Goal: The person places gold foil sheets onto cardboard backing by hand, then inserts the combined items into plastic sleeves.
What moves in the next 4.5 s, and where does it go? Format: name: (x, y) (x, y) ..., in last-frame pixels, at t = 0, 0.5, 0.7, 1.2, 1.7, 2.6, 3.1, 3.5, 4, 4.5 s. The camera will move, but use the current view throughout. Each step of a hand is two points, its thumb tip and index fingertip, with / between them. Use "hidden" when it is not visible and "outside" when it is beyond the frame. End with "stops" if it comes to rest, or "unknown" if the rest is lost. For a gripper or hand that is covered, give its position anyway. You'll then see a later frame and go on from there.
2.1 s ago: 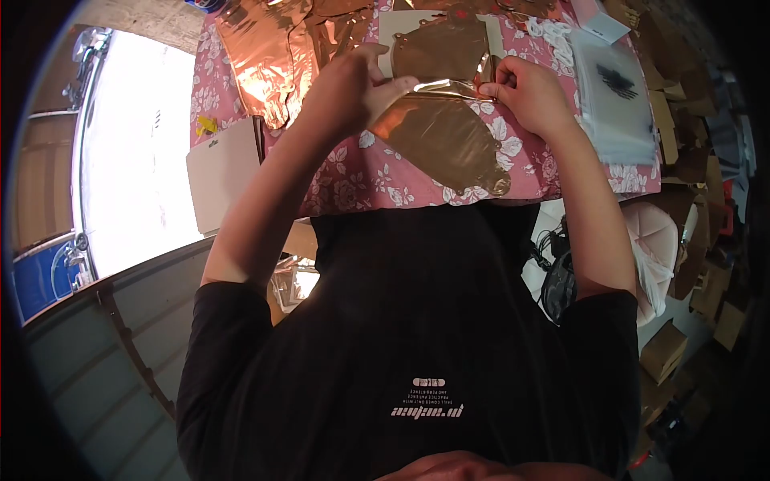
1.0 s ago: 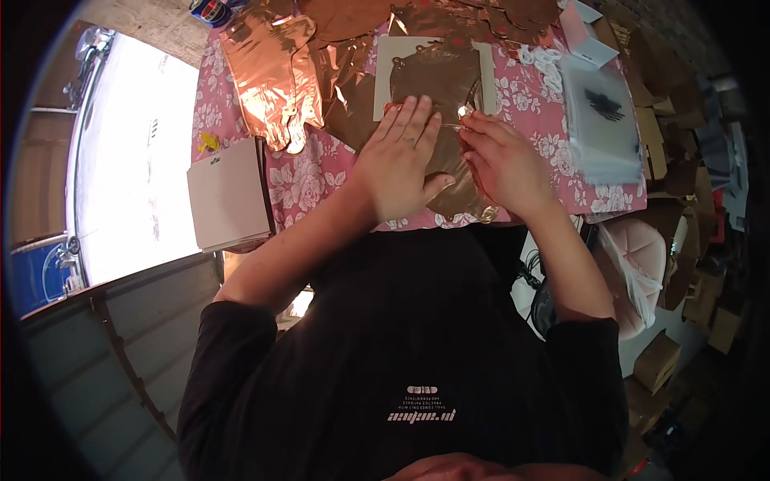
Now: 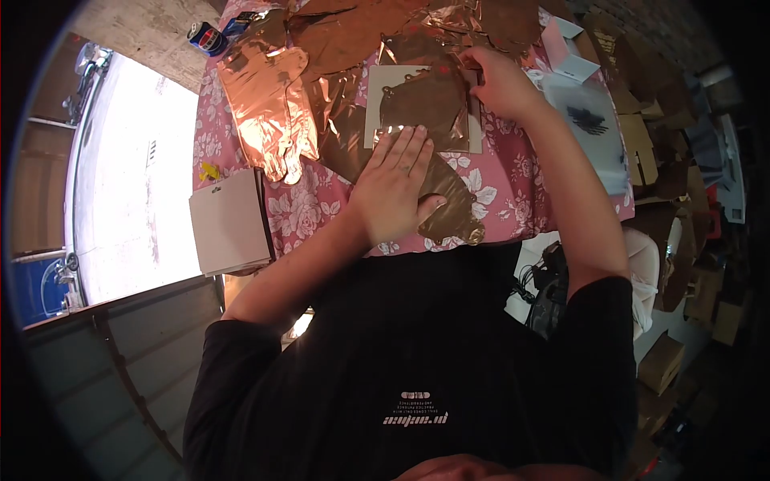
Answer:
cardboard backing card printed FALL: (423, 106) (422, 32) (491, 11) (420, 124) (423, 123) (424, 125) (428, 125) (427, 124) (428, 124) hidden
folded gold foil sheet: (423, 96) (420, 99) (420, 93) (419, 65) (416, 59) stops
left hand: (441, 198)/(426, 142) (440, 199)/(426, 141) (440, 197)/(425, 141) (438, 200)/(419, 169) (437, 201)/(420, 169) (422, 138)/(413, 81) (435, 145)/(425, 101) stops
right hand: (472, 81)/(464, 61) (494, 36)/(492, 19) (539, 57)/(530, 31) (481, 161)/(465, 134) (437, 140)/(439, 98) (442, 130)/(440, 103) (446, 107)/(442, 88) (428, 61)/(444, 47) stops

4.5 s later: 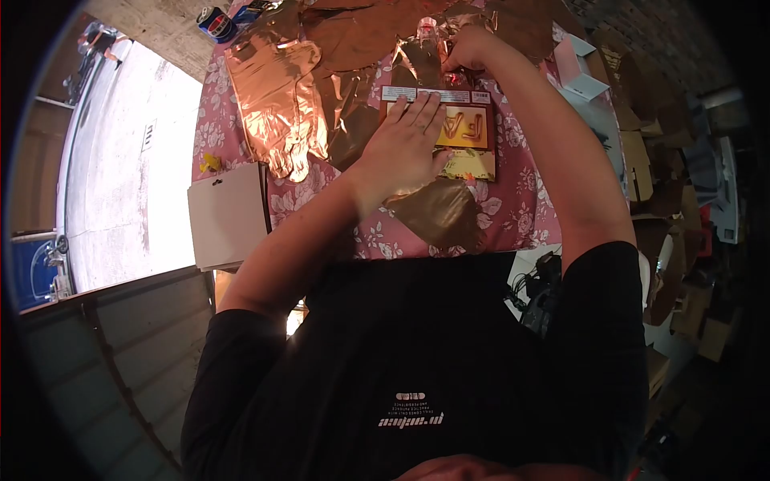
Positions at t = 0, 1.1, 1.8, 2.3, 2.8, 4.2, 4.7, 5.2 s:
cardboard backing card printed FALL: hidden hidden (441, 136) (440, 136) (434, 143) (442, 153) (500, 191) (508, 193)
folded gold foil sheet: (430, 63) (431, 63) (430, 105) (427, 108) (436, 125) (444, 129) (435, 130) (434, 128)
right hand: (445, 71)/(455, 52) (446, 66)/(445, 54) (467, 107)/(449, 91) (464, 135)/(449, 110) (457, 138)/(451, 114) (466, 184)/(484, 144) (529, 204)/(537, 190) (440, 149)/(440, 137)

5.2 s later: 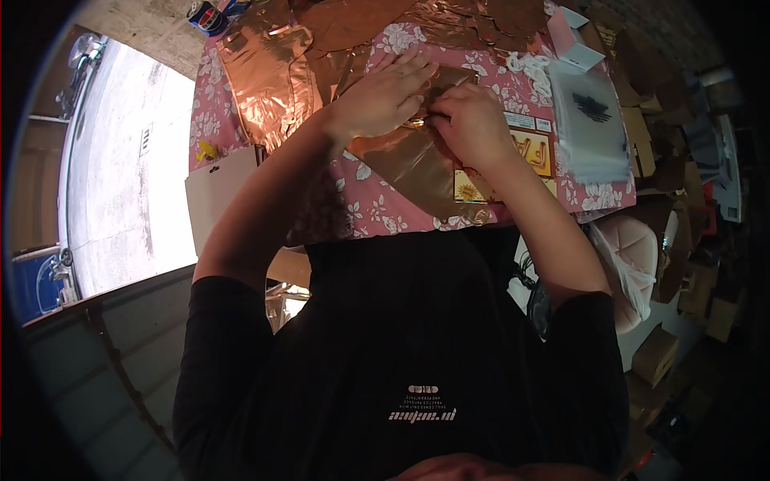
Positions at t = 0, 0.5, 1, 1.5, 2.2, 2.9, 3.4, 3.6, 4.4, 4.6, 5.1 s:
cardboard backing card printed FALL: (510, 156) (510, 156) (510, 156) (510, 156) (510, 156) (510, 156) (510, 156) (510, 156) (509, 171) (538, 97) (428, 101)
folded gold foil sheet: (431, 96) (428, 93) (426, 96) (426, 97) (426, 95) (430, 99) (428, 98) (426, 99) (426, 99) (427, 101) (380, 105)
small white ribbon coil: hidden hidden hidden hidden hidden (514, 59) (522, 44) (480, 42) (425, 111) (425, 111) hidden
left hand: (418, 98)/(433, 65) (410, 118)/(412, 110) (408, 123)/(410, 115) (410, 134)/(412, 120) (414, 137)/(417, 106) (408, 139)/(419, 125) (409, 141)/(414, 129) (405, 140)/(414, 130) (405, 142)/(414, 129) (405, 144)/(412, 132) (395, 155)/(393, 151)
right hand: (438, 119)/(437, 108) (439, 123)/(433, 109) (436, 130)/(434, 120) (435, 131)/(434, 122) (438, 119)/(432, 107) (505, 70)/(516, 65) (521, 53)/(532, 53) (483, 53)/(494, 51) (554, 209)/(541, 187) (569, 147)/(563, 116) (443, 141)/(432, 109)

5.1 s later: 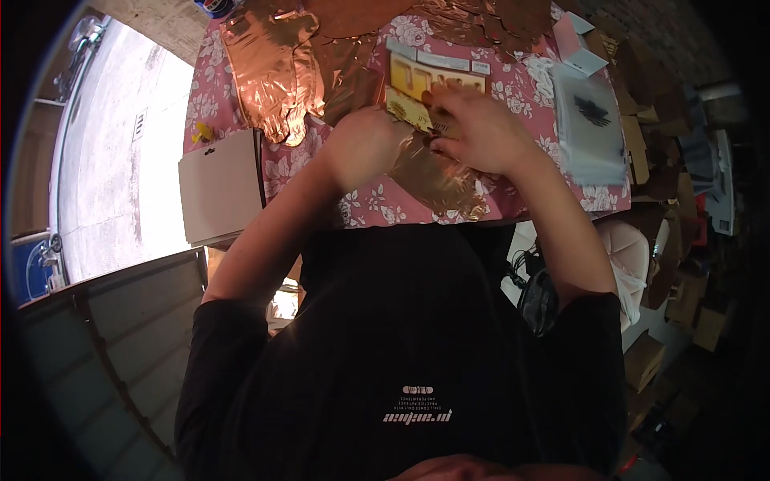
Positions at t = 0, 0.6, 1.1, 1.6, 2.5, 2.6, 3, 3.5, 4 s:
cardboard backing card printed FALL: (436, 91) (427, 93) (428, 101) (438, 79) (491, 122) (503, 116) (466, 167) (444, 135) (445, 161)
folded gold foil sheet: (385, 94) hidden hidden (439, 84) (449, 131) (450, 137) (455, 165) (438, 145) (439, 171)
flat letter-shaped gold foil sheet: (425, 166) (425, 166) (425, 166) (425, 166) (408, 104) (406, 95) (424, 78) stops
left hand: (397, 145)/(395, 141) (419, 140)/(422, 115) (415, 142)/(420, 119) (367, 114)/(367, 77) (397, 96)/(399, 75) (385, 83)/(385, 61) (423, 110)/(438, 126) (415, 145)/(413, 137) (421, 174)/(419, 157)
right hand: (446, 134)/(437, 100) (444, 124)/(437, 99) (450, 95)/(445, 66) (482, 84)/(476, 68) (516, 124)/(508, 104) (527, 122)/(521, 103) (502, 179)/(502, 174) (519, 147)/(537, 119) (483, 157)/(490, 142)

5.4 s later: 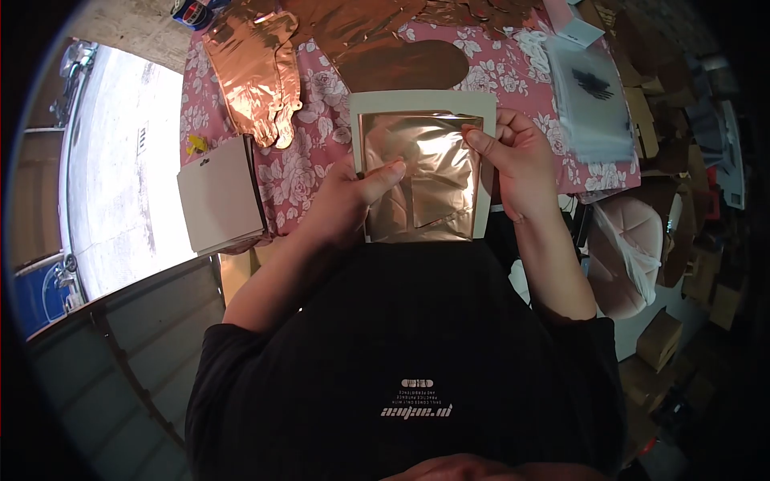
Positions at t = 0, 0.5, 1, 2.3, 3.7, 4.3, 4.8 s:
cardboard backing card printed FALL: (422, 167) (411, 162) (419, 167) (454, 162) (598, 247) (540, 216) (516, 210)
folded gold foil sheet: (421, 176) (412, 170) (419, 176) (451, 174) (594, 249) (538, 220) (513, 214)
clear plastic sleeve with black print: hidden hidden hidden hidden (629, 126) (407, 115) (408, 112)
left hand: (399, 162)/(408, 155) (375, 153)/(391, 154) (384, 160)/(396, 156) (416, 134)/(429, 142) (620, 90)/(614, 80) (408, 175)/(404, 143) (438, 161)/(436, 140)
right hand: (471, 135)/(474, 120) (483, 150)/(496, 132) (470, 132)/(470, 135) (488, 178)/(488, 162) (608, 269)/(610, 263) (563, 232)/(564, 222) (542, 224)/(542, 212)

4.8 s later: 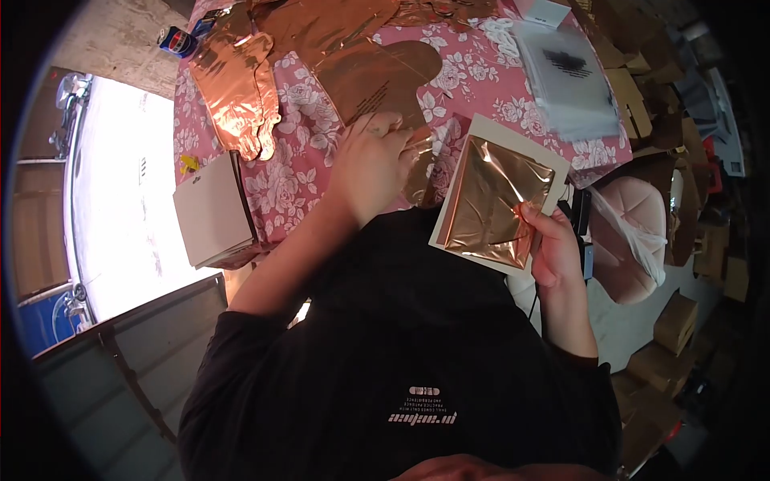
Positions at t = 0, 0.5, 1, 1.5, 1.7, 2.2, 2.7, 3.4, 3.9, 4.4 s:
cardboard backing card printed FALL: (499, 196) (492, 194) (479, 201) (477, 184) (480, 181) (477, 179) (474, 178) (475, 181) (479, 194) (477, 198)
folded gold foil sheet: (496, 201) (489, 199) (478, 204) (477, 187) (478, 184) (475, 183) (471, 183) (472, 185) (473, 199) (473, 202)
clear plastic sleeve with black print: (377, 111) (379, 112) (377, 109) (389, 117) (391, 118) (393, 128) (392, 131) (391, 131) (397, 131) (401, 126)
left hand: (411, 155)/(408, 135) (396, 151)/(404, 129) (400, 148)/(400, 138) (410, 163)/(418, 147) (414, 168)/(419, 148) (416, 172)/(425, 153) (408, 178)/(421, 156) (407, 185)/(417, 160) (411, 188)/(423, 170) (410, 176)/(420, 160)
right hand: (528, 207)/(526, 195) (521, 200)/(515, 189) (510, 200)/(503, 198) (505, 181)/(500, 183) (508, 178)/(502, 177) (506, 177)/(499, 170) (500, 182)/(501, 176) (501, 186)/(505, 182) (504, 201)/(507, 199) (502, 205)/(506, 200)

